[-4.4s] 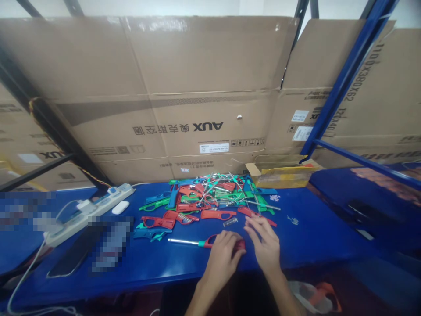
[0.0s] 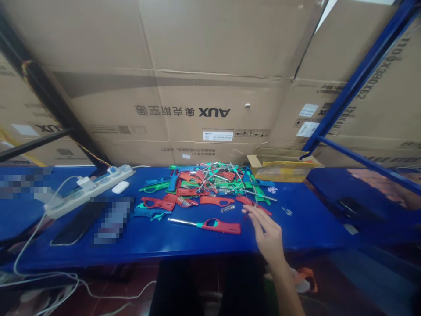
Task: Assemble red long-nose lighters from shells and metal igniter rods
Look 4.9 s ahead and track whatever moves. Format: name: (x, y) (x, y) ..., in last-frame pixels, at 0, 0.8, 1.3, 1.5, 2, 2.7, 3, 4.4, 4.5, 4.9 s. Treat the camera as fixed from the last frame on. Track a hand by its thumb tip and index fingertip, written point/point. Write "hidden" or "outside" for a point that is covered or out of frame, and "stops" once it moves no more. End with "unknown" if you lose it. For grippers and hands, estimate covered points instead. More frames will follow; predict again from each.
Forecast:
red long-nose lighter: (212, 226) (212, 226) (212, 226) (198, 213) (196, 229) (195, 231) stops
small screwdriver: (247, 212) (246, 211) (237, 217) hidden hidden hidden hidden hidden hidden (234, 222)
right hand: (251, 215)/(243, 208) (250, 219)/(242, 211) (246, 223)/(237, 213) (245, 220)/(236, 212) (236, 217)/(225, 208) (233, 214)/(226, 203) (237, 213)/(226, 204) (228, 220)/(222, 216) (228, 222)/(221, 218) (237, 225)/(229, 217)

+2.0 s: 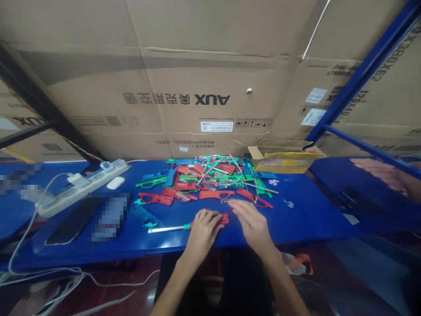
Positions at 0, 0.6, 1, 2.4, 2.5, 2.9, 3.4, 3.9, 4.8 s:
red long-nose lighter: (196, 225) (195, 227) (195, 227) (195, 227) (195, 228) (196, 228) (198, 227) (201, 223) (235, 192)
small screwdriver: hidden hidden hidden hidden hidden (235, 218) (243, 219) (247, 218) (253, 217)
left hand: (222, 223)/(225, 216) (222, 227)/(223, 219) (222, 228)/(224, 221) (223, 229)/(225, 223) (223, 228)/(224, 223) (224, 231)/(226, 223) (225, 230)/(228, 222) (198, 216)/(203, 210) (215, 231)/(223, 229)
right hand: (237, 213)/(225, 204) (234, 209)/(227, 199) (238, 209)/(227, 199) (229, 215)/(222, 212) (229, 218)/(222, 214) (238, 221)/(230, 213) (244, 222)/(239, 208) (236, 214)/(232, 206) (229, 203)/(230, 200)

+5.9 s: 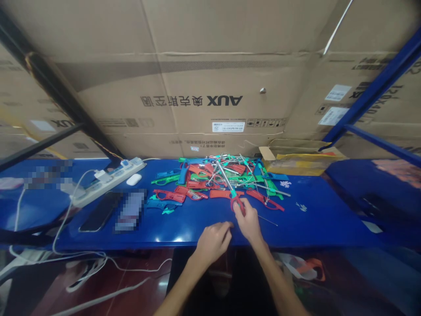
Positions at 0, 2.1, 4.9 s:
left hand: (227, 230)/(233, 229) (225, 225)/(232, 223) (194, 207)/(198, 211)
right hand: (234, 203)/(234, 206) (342, 154)/(343, 148) unknown

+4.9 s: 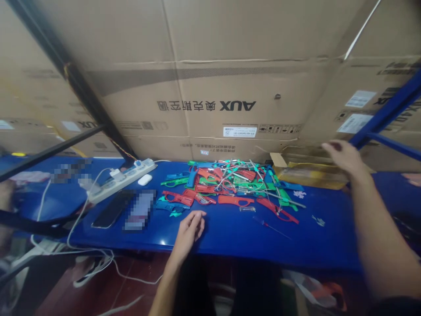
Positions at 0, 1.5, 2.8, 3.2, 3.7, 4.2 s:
red lighter shell half: hidden hidden (200, 212) (201, 207) (218, 224) (220, 213)
left hand: (203, 212)/(207, 217) (214, 192)/(211, 186) (202, 217)/(196, 208) (200, 198)/(211, 204) (219, 211)/(216, 214) (217, 212)/(217, 215)

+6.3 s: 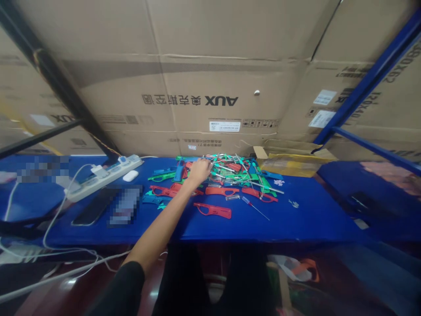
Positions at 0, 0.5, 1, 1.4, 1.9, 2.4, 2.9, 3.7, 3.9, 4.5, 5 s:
metal igniter rod with green collar: (212, 162) (217, 146) (190, 156) (193, 195) (186, 213) (188, 226) (201, 225) (212, 224) (209, 222) (193, 219) (190, 220)
left hand: (212, 167)/(211, 168) (213, 155)/(210, 158) (196, 160)/(198, 160) (205, 203)/(205, 198) (200, 214)/(202, 212) (197, 219)/(209, 213) (212, 225)/(214, 225) (220, 222)/(227, 210) (214, 222)/(221, 215) (201, 220)/(199, 217) (208, 217)/(217, 208)

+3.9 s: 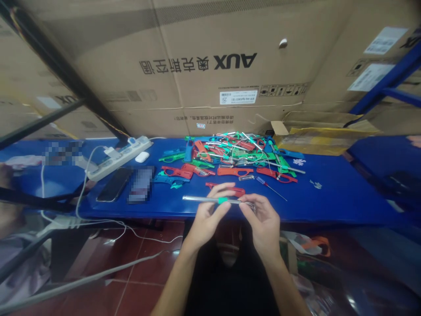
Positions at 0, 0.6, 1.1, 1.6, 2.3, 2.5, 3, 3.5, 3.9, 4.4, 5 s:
metal igniter rod with green collar: (222, 201) (205, 197) (202, 198) (203, 182) (216, 175) (201, 179) (193, 186) stops
left hand: (227, 202)/(235, 194) (213, 199)/(211, 195) (220, 196)/(229, 188) (218, 187)/(227, 184) (226, 190)/(229, 189) (211, 184)/(222, 184) (206, 188)/(211, 185) (205, 186)/(211, 184) (207, 187)/(213, 186) (208, 189)/(214, 188) (208, 189)/(210, 186)
right hand: (241, 203)/(244, 198) (239, 199)/(242, 196) (229, 192)/(232, 184) (234, 191)/(236, 181) (233, 194)/(233, 186) (234, 193)/(233, 187) (228, 196)/(227, 189) (229, 193)/(228, 188) (231, 191)/(228, 189) (230, 188)/(228, 189) (230, 189)/(230, 193)

